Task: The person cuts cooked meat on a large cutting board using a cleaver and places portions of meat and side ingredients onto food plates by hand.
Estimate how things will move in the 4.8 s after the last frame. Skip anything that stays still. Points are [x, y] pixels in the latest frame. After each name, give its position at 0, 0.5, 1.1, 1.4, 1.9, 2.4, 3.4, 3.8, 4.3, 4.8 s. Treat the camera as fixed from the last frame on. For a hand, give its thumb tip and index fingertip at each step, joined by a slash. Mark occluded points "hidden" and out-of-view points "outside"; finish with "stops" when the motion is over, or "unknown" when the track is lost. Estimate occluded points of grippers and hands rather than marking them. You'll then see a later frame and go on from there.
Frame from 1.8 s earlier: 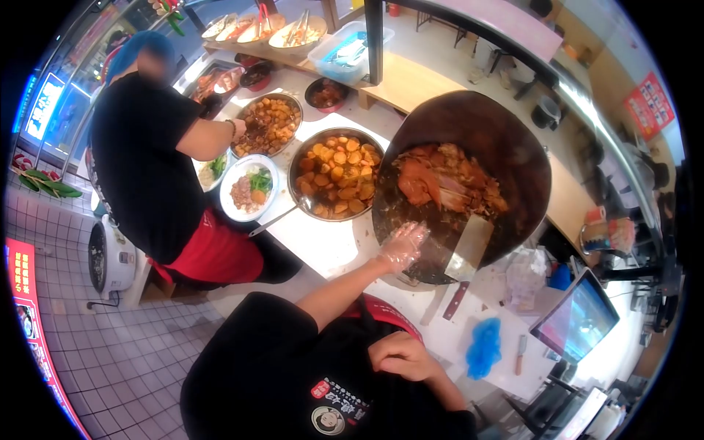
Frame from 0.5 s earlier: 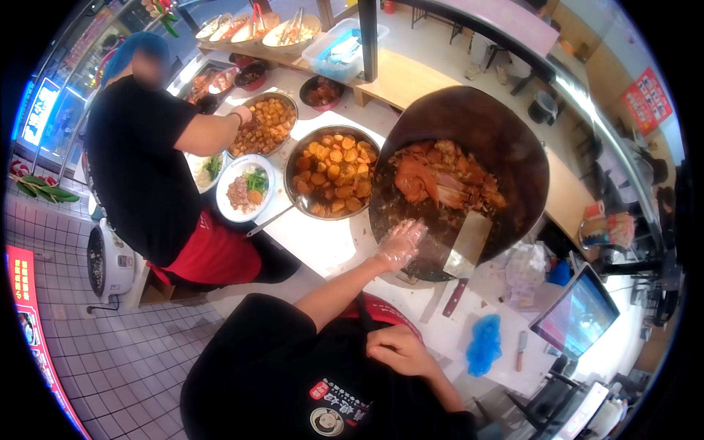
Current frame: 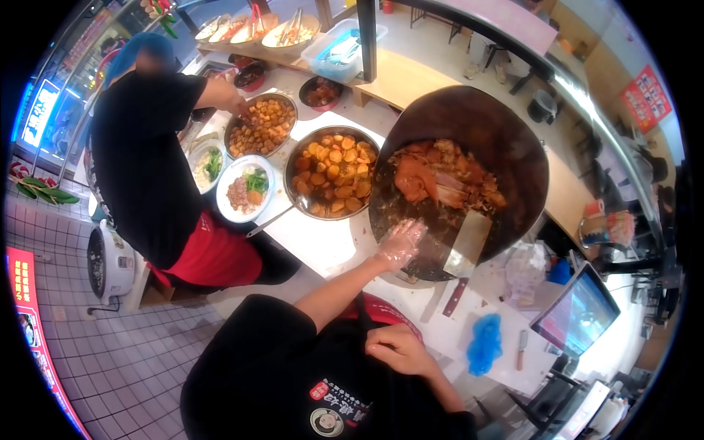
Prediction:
right hand: [368, 347]/[372, 351] [383, 329]/[384, 331] [418, 351]/[420, 341] [420, 345]/[421, 335] stops

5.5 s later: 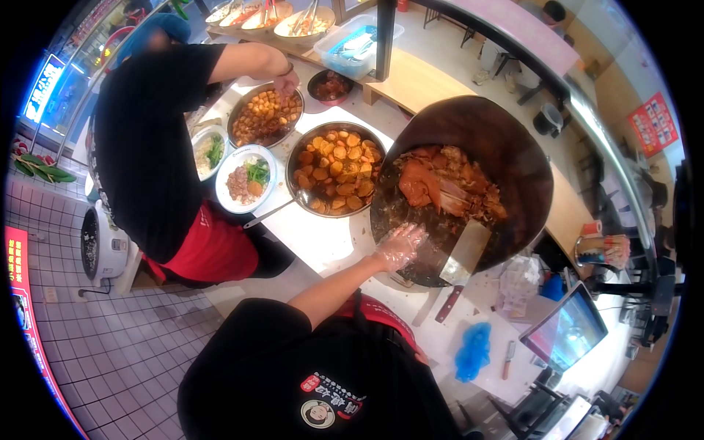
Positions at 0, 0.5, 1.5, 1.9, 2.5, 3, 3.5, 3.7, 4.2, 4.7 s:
cleaver with red-brown handle: [463, 263] [463, 263] [463, 263] [463, 263] [463, 263] [463, 263] [463, 263] [463, 263] [463, 264] [463, 277]
right hand: [409, 350]/[407, 341] [409, 350]/[407, 341] [408, 355]/[406, 345] [408, 357]/[406, 347] [408, 357]/[405, 347] [410, 363]/[407, 353] [457, 322]/[461, 316] [452, 307]/[449, 303] [452, 289]/[445, 299] [454, 306]/[448, 317]

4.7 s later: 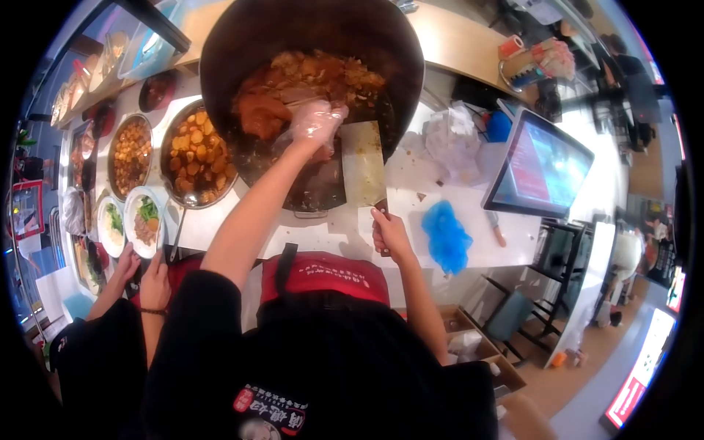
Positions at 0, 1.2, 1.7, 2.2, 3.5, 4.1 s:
cleaver with red-brown handle: [366, 176] [323, 171] [325, 171] [324, 169] [356, 190] [341, 187]
small braised meat portion: [323, 151] [316, 172] [316, 172] [316, 172] [310, 172] [331, 175]
left hand: [340, 115]/[326, 120] [285, 175]/[284, 168] [284, 176]/[281, 170] [282, 178]/[280, 172] [289, 191]/[280, 168] [339, 185]/[340, 160]
right hand: [376, 212]/[378, 227] [326, 209]/[335, 214] [330, 208]/[339, 211] [329, 206]/[339, 208] [358, 226]/[362, 233] [347, 214]/[356, 225]

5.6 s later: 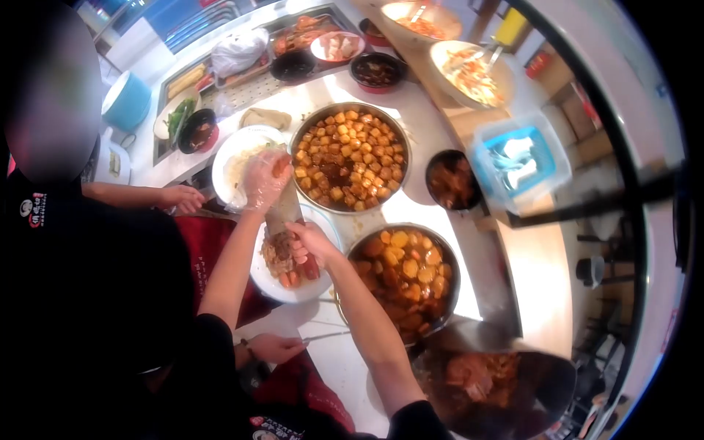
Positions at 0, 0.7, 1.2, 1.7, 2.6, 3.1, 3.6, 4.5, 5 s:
cleaver with red-brown handle: [287, 213] [369, 291] outside outside [444, 416] [445, 412] [445, 417] stops
small braised meat portion: [282, 166] [244, 158] [244, 167] stops
left hand: [290, 168]/[283, 156] [244, 163]/[242, 163] [289, 327]/[299, 326] [402, 407]/[440, 381] [428, 424]/[439, 407] [422, 421]/[437, 406] [420, 417]/[435, 403] [421, 412]/[434, 402] [423, 411]/[435, 401]
right hand: [289, 226]/[299, 236] [373, 339]/[376, 353] outside outside [439, 426]/[424, 424] [431, 431]/[419, 424] [427, 437]/[416, 432] stops

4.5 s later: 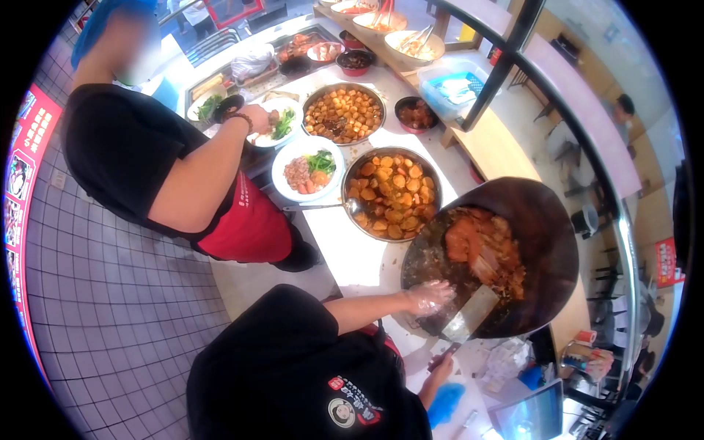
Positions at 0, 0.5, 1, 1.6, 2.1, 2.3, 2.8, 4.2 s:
right hand: [451, 353]/[441, 355] [450, 355]/[440, 356] [450, 355]/[442, 353] [449, 355]/[443, 353] [450, 354]/[442, 352] [450, 354]/[442, 352] [449, 353]/[442, 351] [440, 380]/[434, 377]

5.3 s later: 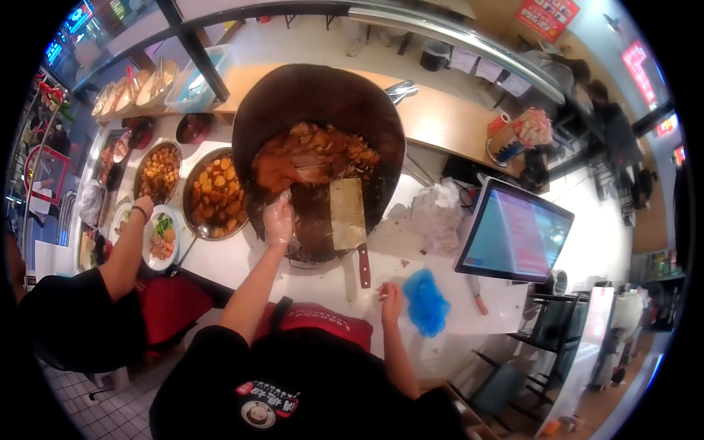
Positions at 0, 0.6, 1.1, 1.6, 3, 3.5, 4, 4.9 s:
large piece of braised pork with skin: [274, 172] [283, 166] [293, 183] [295, 195] [272, 185] stops
long pale bone: hidden [313, 165] [313, 165] [313, 165] hidden hidden [281, 162] [269, 157]
left hand: [292, 210]/[294, 202] [289, 173]/[267, 151] [301, 190]/[272, 162] [287, 201]/[286, 188] [319, 173]/[311, 169] [319, 173]/[320, 173] [286, 144]/[283, 141] [244, 133]/[248, 134]
right hand: [390, 284]/[383, 285] [346, 245]/[348, 257] [340, 246]/[340, 256] [342, 249]/[342, 258] stops

